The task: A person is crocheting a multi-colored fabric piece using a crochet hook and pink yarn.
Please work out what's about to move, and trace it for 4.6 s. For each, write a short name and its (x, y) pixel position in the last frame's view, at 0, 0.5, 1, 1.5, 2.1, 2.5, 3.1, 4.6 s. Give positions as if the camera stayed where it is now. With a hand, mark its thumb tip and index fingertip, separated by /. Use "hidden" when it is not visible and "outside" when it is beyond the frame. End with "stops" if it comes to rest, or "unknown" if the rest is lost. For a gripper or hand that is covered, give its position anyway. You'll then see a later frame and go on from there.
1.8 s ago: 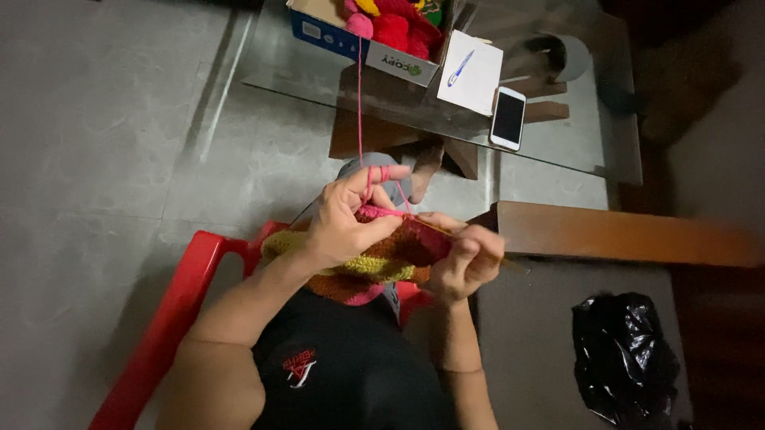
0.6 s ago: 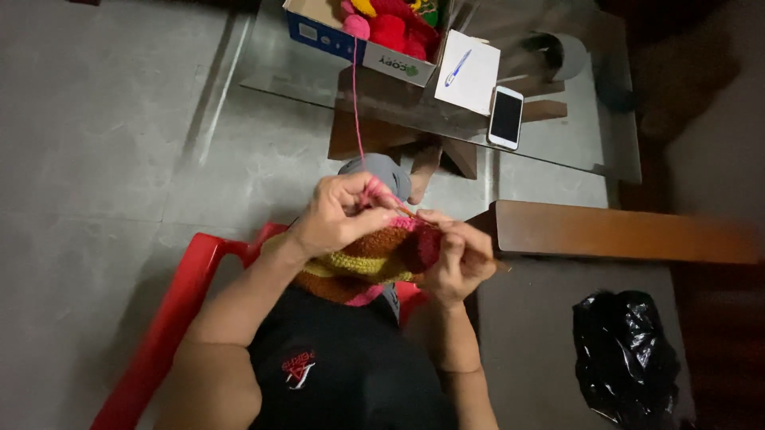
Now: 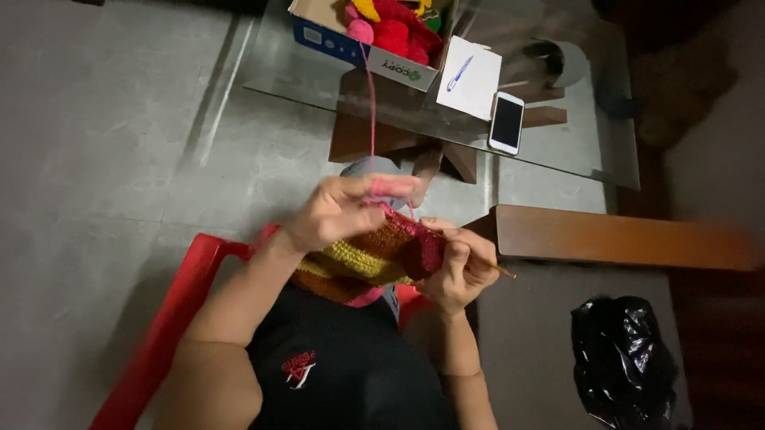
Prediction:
golden crochet hook: (464, 248) (433, 233) (470, 243) (454, 240) (462, 236) (469, 240) (439, 241) (463, 268)
pink yarn strand: (373, 161) (380, 159) (363, 162) (380, 157) (334, 150) (370, 155) (377, 154) (376, 157)
left hand: (391, 223)/(413, 199) (417, 219)/(409, 162) (399, 224)/(402, 191) (419, 238)/(416, 193) (374, 181)/(364, 189) (376, 260)/(403, 166) (409, 227)/(409, 154) (395, 233)/(421, 182)
right hand: (463, 242)/(448, 234) (418, 227)/(419, 218) (491, 251)/(469, 242) (456, 237)/(445, 227) (474, 226)/(454, 229) (487, 239)/(466, 234) (430, 251)/(427, 232) (473, 285)/(452, 263)

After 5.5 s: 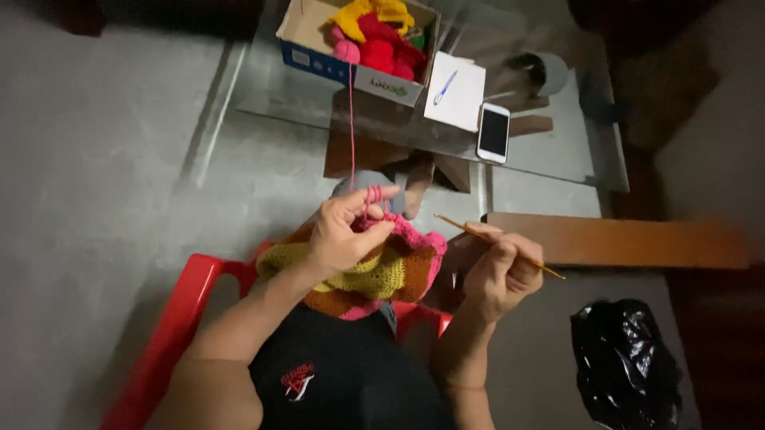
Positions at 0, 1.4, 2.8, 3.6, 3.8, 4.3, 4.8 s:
golden crochet hook: (500, 246) (453, 234) (433, 216) (409, 226) (403, 225) (398, 221) hidden
left hand: (393, 229)/(394, 195) (393, 232)/(392, 218) (394, 217)/(391, 205) (385, 226)/(388, 189) (391, 223)/(394, 215) (386, 227)/(392, 189) (382, 234)/(390, 188)
right hand: (508, 244)/(497, 243) (463, 230)/(451, 230) (447, 207)/(435, 212) (408, 224)/(402, 217) (397, 225)/(395, 218) (403, 223)/(395, 218) (396, 221)/(389, 222)

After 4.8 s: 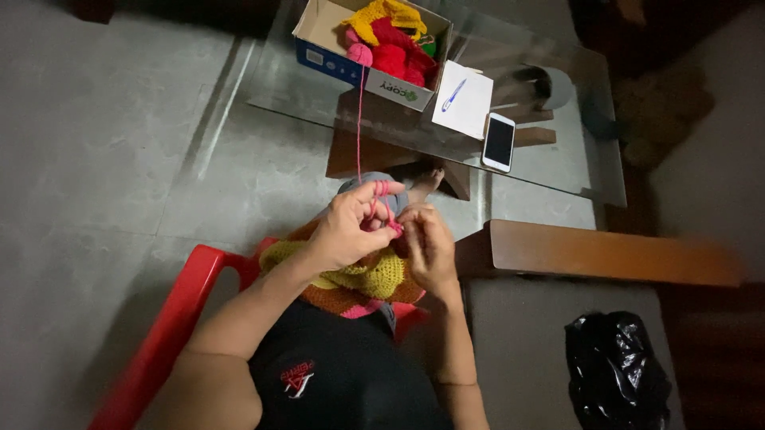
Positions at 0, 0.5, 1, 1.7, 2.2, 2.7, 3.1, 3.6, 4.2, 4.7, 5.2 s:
golden crochet hook: hidden hidden hidden hidden hidden (467, 234) (452, 229) (459, 235) (399, 224) hidden hidden
pink yarn strand: (360, 176) (361, 166) (327, 170) (378, 164) (368, 166) (365, 177) stops
left hand: (390, 233)/(401, 189) (392, 226)/(384, 156) (350, 187)/(344, 201) (393, 237)/(397, 168) (402, 229)/(391, 167) (398, 218)/(395, 205) (397, 223)/(393, 209) (399, 227)/(396, 214) (392, 231)/(398, 213) (402, 228)/(400, 219) (398, 226)/(392, 229)
right hand: (405, 222)/(399, 222) (411, 225)/(405, 221) (417, 221)/(409, 224) (412, 226)/(406, 227) (416, 215)/(412, 215) (495, 236)/(463, 231) (453, 221)/(439, 226) (457, 224)/(441, 221) (407, 223)/(402, 220) stops

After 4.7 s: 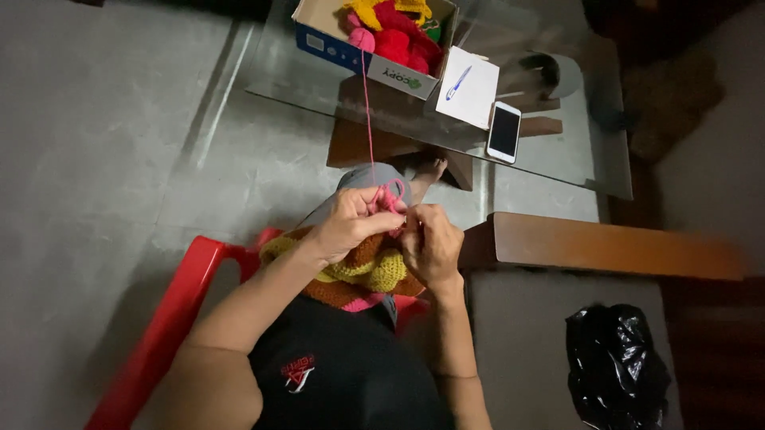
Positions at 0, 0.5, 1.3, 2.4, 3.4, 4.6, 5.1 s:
golden crochet hook: hidden hidden (451, 223) (454, 222) (453, 222) (435, 223) (437, 222)
left hand: (405, 223)/(403, 214) (401, 220)/(395, 223) (395, 214)/(392, 206) (393, 209)/(391, 201) (392, 211)/(392, 205) (386, 203)/(385, 195) (386, 206)/(381, 199)
right hand: (411, 219)/(407, 218) (413, 217)/(406, 217) (454, 216)/(441, 217) (461, 220)/(442, 218) (458, 218)/(443, 219) (423, 214)/(413, 214) (426, 215)/(414, 213)

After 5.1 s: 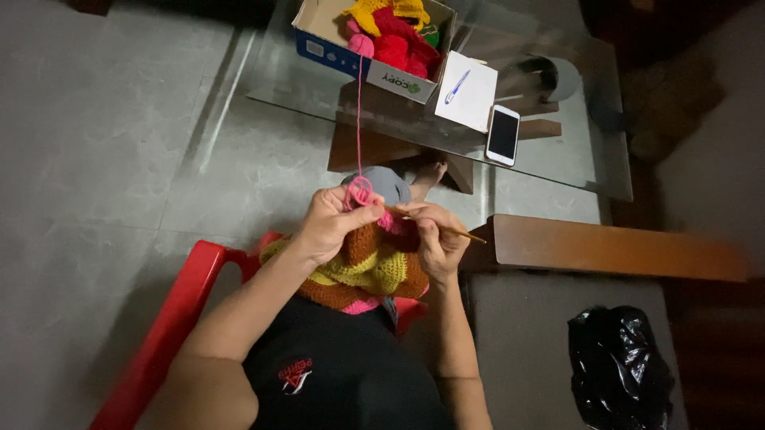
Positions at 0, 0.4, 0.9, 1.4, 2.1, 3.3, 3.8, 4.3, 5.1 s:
golden crochet hook: (435, 225) (440, 220) (426, 215) hidden hidden (412, 213) hidden hidden (471, 225)
left hand: (384, 210)/(380, 202) (388, 209)/(384, 202) (393, 218)/(391, 202) (381, 230)/(385, 212) (380, 225)/(395, 190) (390, 211)/(388, 218) (391, 209)/(379, 225) (390, 211)/(386, 218) (383, 203)/(378, 215)
right hand: (424, 218)/(413, 215) (435, 215)/(419, 212) (420, 214)/(408, 214) (390, 224)/(381, 217) (399, 216)/(391, 210) (404, 210)/(401, 209) (405, 209)/(401, 211) (402, 212)/(400, 212) (497, 225)/(444, 212)

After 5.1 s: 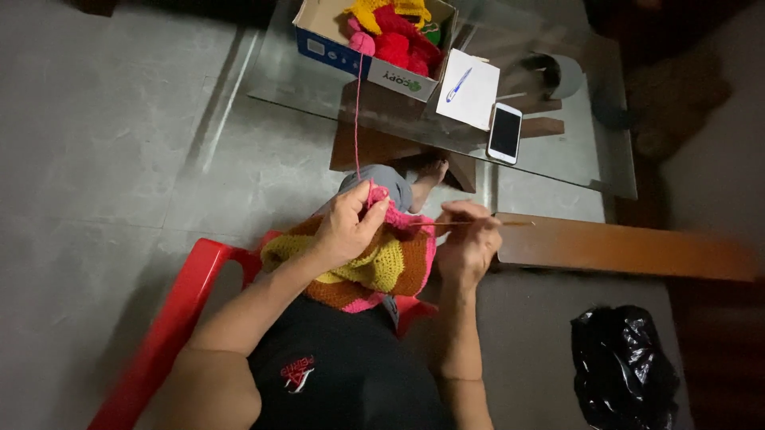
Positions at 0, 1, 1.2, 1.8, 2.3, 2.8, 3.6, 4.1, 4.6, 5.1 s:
golden crochet hook: (472, 222) (444, 218) (443, 218) (420, 210) (423, 198) (429, 203) (408, 223) (439, 206) (405, 222) (434, 242)
pink yarn strand: (357, 170) (361, 168) (361, 168) (356, 164) (347, 161) (356, 148) (352, 150) (357, 156) stops
left hand: (383, 200)/(379, 213) (383, 203)/(378, 215) (382, 202)/(378, 213) (381, 195)/(377, 185) (368, 192)/(320, 130) (358, 186)/(373, 154) (386, 227)/(362, 146) (383, 229)/(379, 161) (372, 214)/(369, 157) (379, 217)/(380, 173)
right hand: (498, 222)/(444, 209) (433, 206)/(424, 207) (432, 206)/(421, 208) (402, 198)/(396, 200) (428, 193)/(414, 191) (434, 196)/(421, 198) (400, 223)/(394, 203) (440, 199)/(423, 207) (393, 217)/(388, 219) (414, 230)/(407, 222)

